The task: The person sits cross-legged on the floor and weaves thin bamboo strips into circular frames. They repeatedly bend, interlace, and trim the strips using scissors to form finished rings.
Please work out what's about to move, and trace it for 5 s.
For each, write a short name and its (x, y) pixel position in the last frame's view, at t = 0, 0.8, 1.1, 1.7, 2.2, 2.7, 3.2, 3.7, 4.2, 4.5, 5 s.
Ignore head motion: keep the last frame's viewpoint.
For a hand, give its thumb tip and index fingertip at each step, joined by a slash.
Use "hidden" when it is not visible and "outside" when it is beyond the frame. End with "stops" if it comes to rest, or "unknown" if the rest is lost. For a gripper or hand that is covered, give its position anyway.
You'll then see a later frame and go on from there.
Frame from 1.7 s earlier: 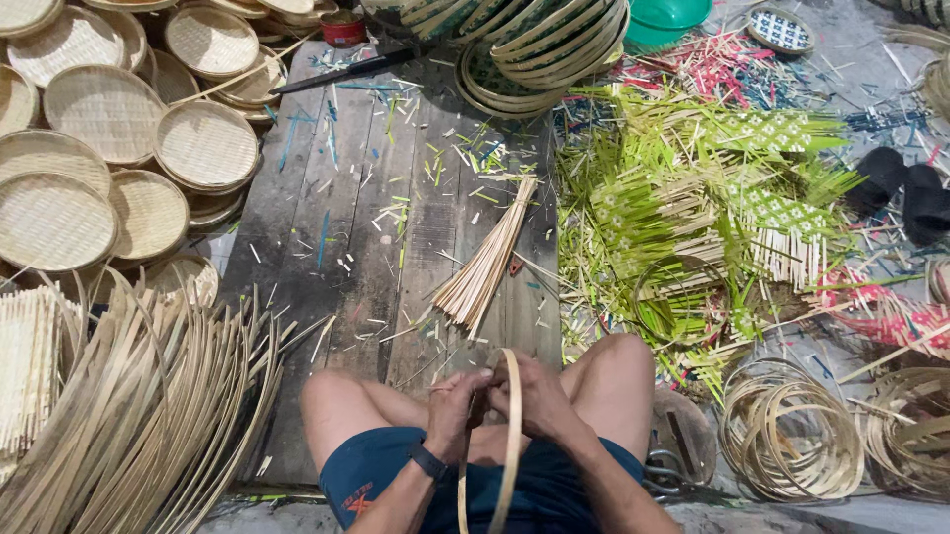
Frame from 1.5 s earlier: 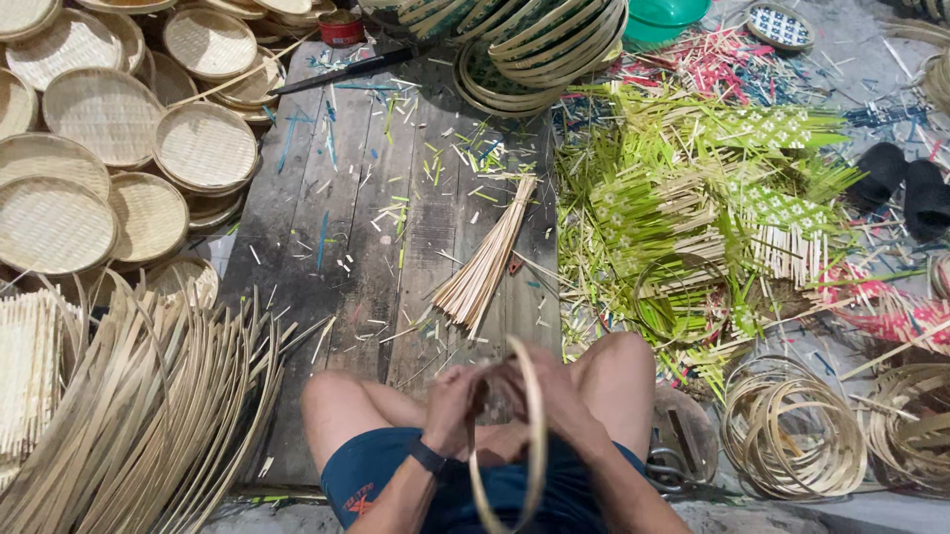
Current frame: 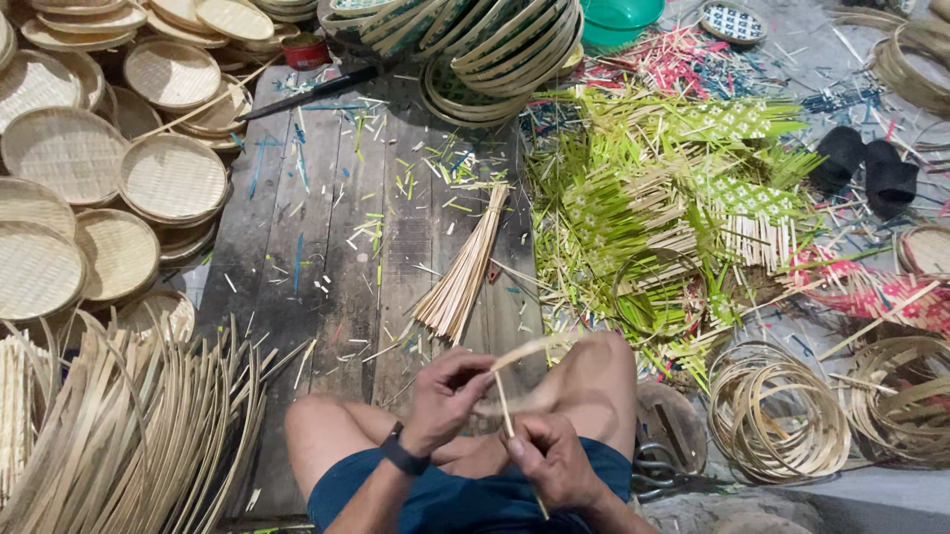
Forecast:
bamboo hoop: (546, 383) (469, 278) (477, 286) (510, 387) (501, 442) (488, 335) (484, 363) (475, 340) (504, 338) (542, 319) (598, 291)
thin bamboo tie: (508, 418) (538, 380) (551, 363) hidden hidden hidden hidden hidden hidden hidden hidden
left hand: (492, 377)/(494, 365) (504, 370)/(509, 364) (516, 386)/(520, 376) (474, 370)/(480, 359) (467, 337)/(466, 389) (415, 310)/(425, 327) (409, 293)/(408, 317) (383, 299)/(392, 323) (392, 321)/(410, 322) (281, 412)/(249, 403) (238, 497)/(234, 497)
right hand: (507, 449)/(524, 462) (527, 427)/(547, 445) (603, 402)/(606, 409) (524, 372)/(519, 352) (470, 389)/(480, 381) (564, 287)/(545, 306) (552, 298)/(554, 325) (552, 297)/(546, 325) (564, 334)/(558, 332) (593, 337)/(579, 342) (555, 442)/(550, 413)

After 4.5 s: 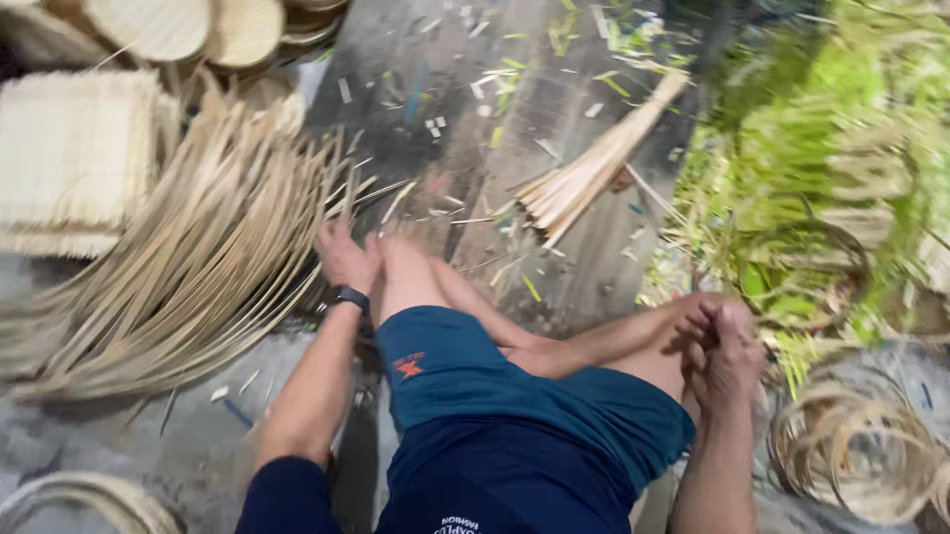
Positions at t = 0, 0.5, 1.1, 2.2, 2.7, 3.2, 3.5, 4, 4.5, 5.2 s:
bamboo hoop: (676, 264) (759, 261) stops
bamboo strip hoop: hidden (332, 264) (315, 317) (573, 400) (564, 377) (567, 372) (567, 369) (574, 370) (636, 348) (632, 272)
thin bamboo tie: hidden hidden hidden hidden (607, 404) (579, 401) (586, 404) (637, 384) (626, 358) (610, 323)
left hand: (376, 236)/(350, 215) (321, 289)/(317, 286) (424, 280)/(422, 272) (432, 246)/(447, 243) (572, 306)/(551, 315) (589, 331)/(574, 355) (590, 337)/(573, 353) (594, 351)/(580, 361) (586, 336)/(582, 353) (581, 308)/(589, 315)
right hand: (730, 313)/(706, 308) (623, 386)/(631, 357) (654, 277)/(655, 270) (756, 338)/(794, 314) (648, 386)/(601, 350) (614, 384)/(582, 351) (613, 372)/(595, 350) (613, 366)/(613, 346) (648, 371)/(672, 329) (629, 340)/(631, 342)

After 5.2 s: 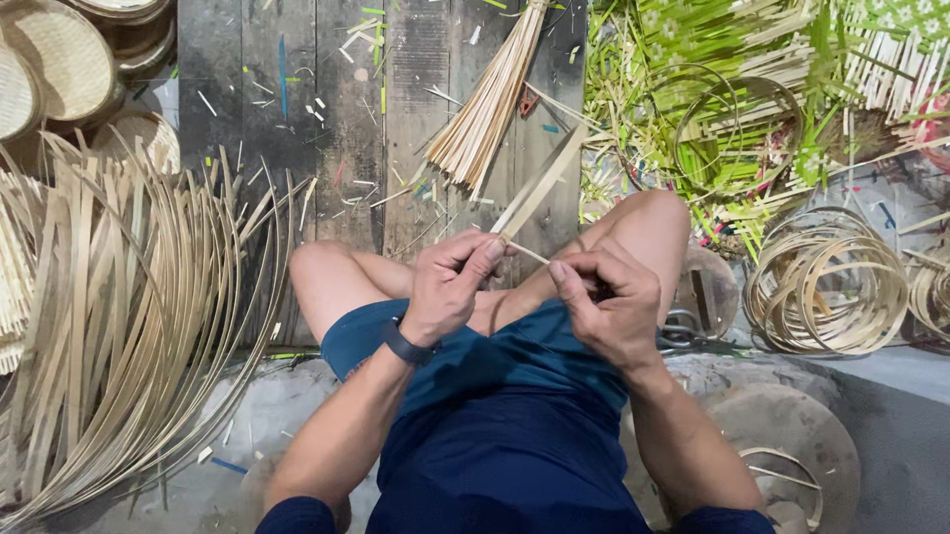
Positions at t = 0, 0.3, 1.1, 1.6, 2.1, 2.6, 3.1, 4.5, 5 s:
bamboo strip hoop: (537, 190) (536, 194) (544, 204) (548, 219) (578, 261) (519, 232) (610, 291) (524, 202) (585, 240)
thin bamboo tie: (531, 254) (533, 255) (535, 261) (535, 270) (527, 265) (515, 224) hidden hidden hidden
left hand: (499, 249)/(512, 250) (500, 251)/(513, 253) (502, 259)/(512, 259) (507, 264)/(513, 272) (527, 286)/(533, 295) (524, 274)/(526, 274) (550, 313)/(554, 325) (510, 264)/(525, 241) (513, 266)/(509, 239)
right hand: (555, 264)/(558, 265) (557, 258)/(560, 258) (561, 273)/(556, 298) (558, 278)/(560, 302) (528, 249)/(534, 253) (531, 262)/(534, 245) (536, 254)/(536, 263) (523, 279)/(525, 266) (518, 257)/(507, 242)

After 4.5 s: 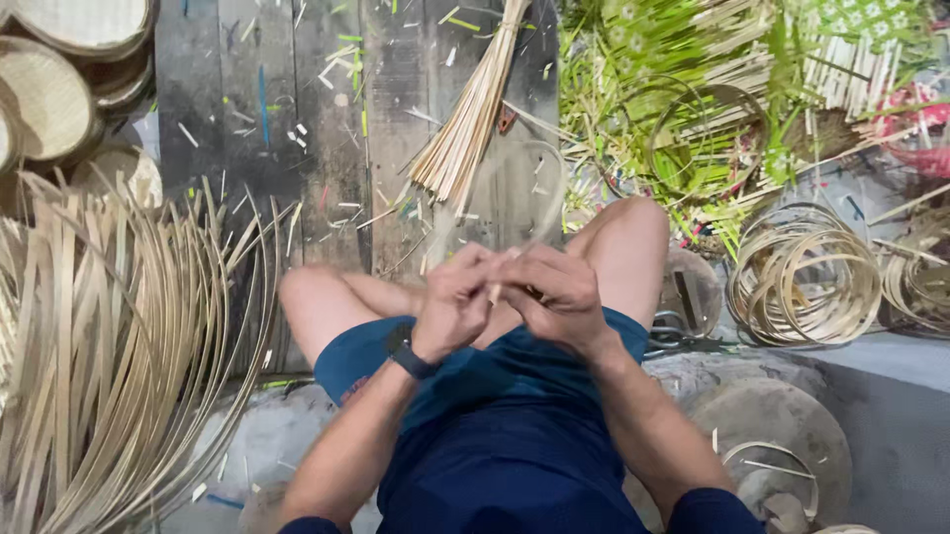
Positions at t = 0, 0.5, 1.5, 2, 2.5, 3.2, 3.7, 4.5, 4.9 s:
bamboo strip hoop: (502, 215) (564, 248) (416, 299) (393, 307) (402, 319) (527, 296) (574, 278) (534, 262) (534, 263)
left hand: (492, 276)/(505, 252) (496, 277)/(490, 251) (472, 252)/(483, 252) (470, 246)/(483, 261) (471, 242)/(483, 263) (465, 229)/(457, 220) (505, 282)/(516, 260) (474, 245)/(478, 233) (491, 246)/(490, 243)
right hand: (506, 290)/(507, 276) (501, 268)/(489, 254) (515, 255)/(501, 249) (498, 264)/(503, 260) (497, 275)/(501, 274) (598, 230)/(597, 233) (517, 274)/(510, 273) (710, 301)/(713, 302) (670, 316)/(669, 318)

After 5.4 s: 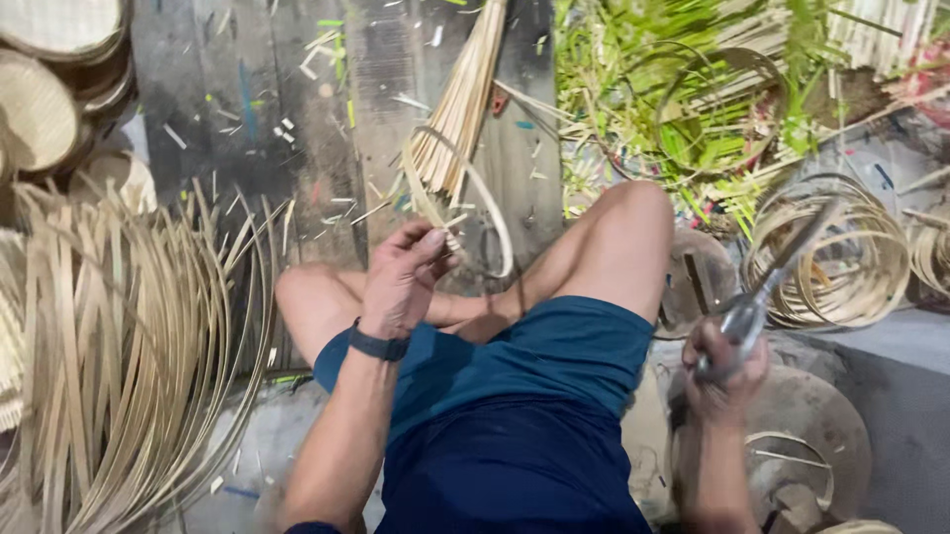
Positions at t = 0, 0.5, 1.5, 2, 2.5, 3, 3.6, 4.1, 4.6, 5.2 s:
bamboo strip hoop: (457, 205) (470, 203) (362, 239) (455, 294) (498, 339) (483, 311) (485, 245) (489, 276) (492, 279) (705, 120)
metal scissors: (754, 301) (530, 307) (516, 200) (489, 200) stops
left hand: (432, 239)/(434, 229) (434, 251)/(438, 238) (263, 252)/(280, 253) (373, 251)/(394, 267) (418, 223)/(427, 286) (415, 229)/(436, 265) (383, 220)/(394, 253) (398, 236)/(401, 269) (404, 238)/(421, 266) (275, 354)/(246, 354)
right hand: (715, 331)/(717, 335) (522, 340)/(550, 317) (499, 225)/(513, 225) (485, 215)/(482, 188) (437, 287)/(437, 280) (450, 254)/(458, 228) (562, 179)/(541, 200) (545, 194)/(548, 225) (557, 238)/(551, 230) (592, 194)/(587, 198)

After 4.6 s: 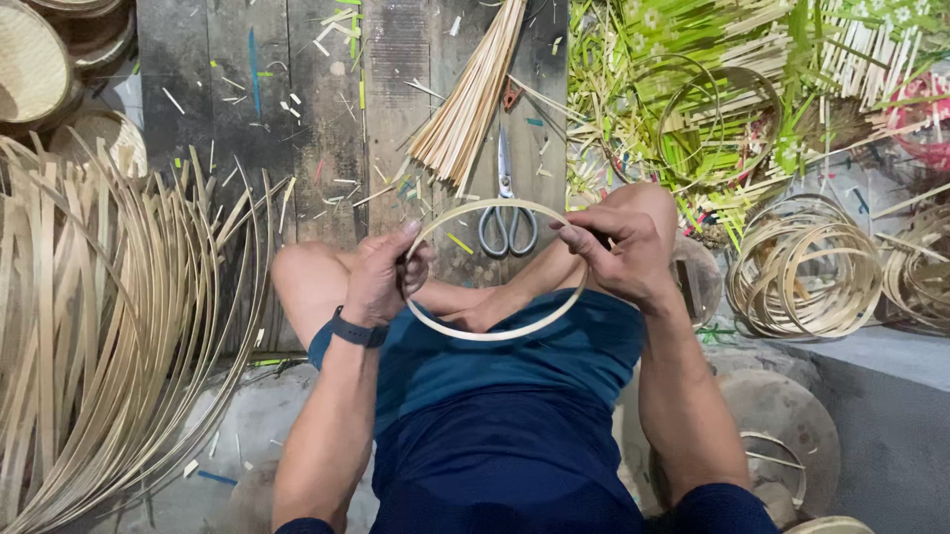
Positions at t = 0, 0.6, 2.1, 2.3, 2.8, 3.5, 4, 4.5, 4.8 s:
bamboo strip hoop: (493, 270) (706, 121) stops
long flat bamboo strip: hidden hidden (365, 355) (449, 306) (600, 277) (518, 306) (509, 306) (517, 308) (523, 313)
thin bamboo tie: hidden hidden (582, 193) (594, 204) (624, 228) stops
left hand: (411, 223)/(427, 253) (257, 341)/(225, 340) (424, 296)/(423, 286) (459, 309)/(457, 296) (324, 296)/(329, 295) (502, 246)/(509, 263) (528, 255)/(524, 283) (519, 285)/(511, 297) (521, 309)/(516, 326)
right hand: (568, 231)/(562, 223) (597, 190)/(590, 194) (552, 192)/(550, 165) (586, 187)/(581, 185) (926, 210)/outside (593, 291)/(529, 271) (583, 298)/(516, 277) (550, 296)/(553, 272) (546, 313)/(545, 296)

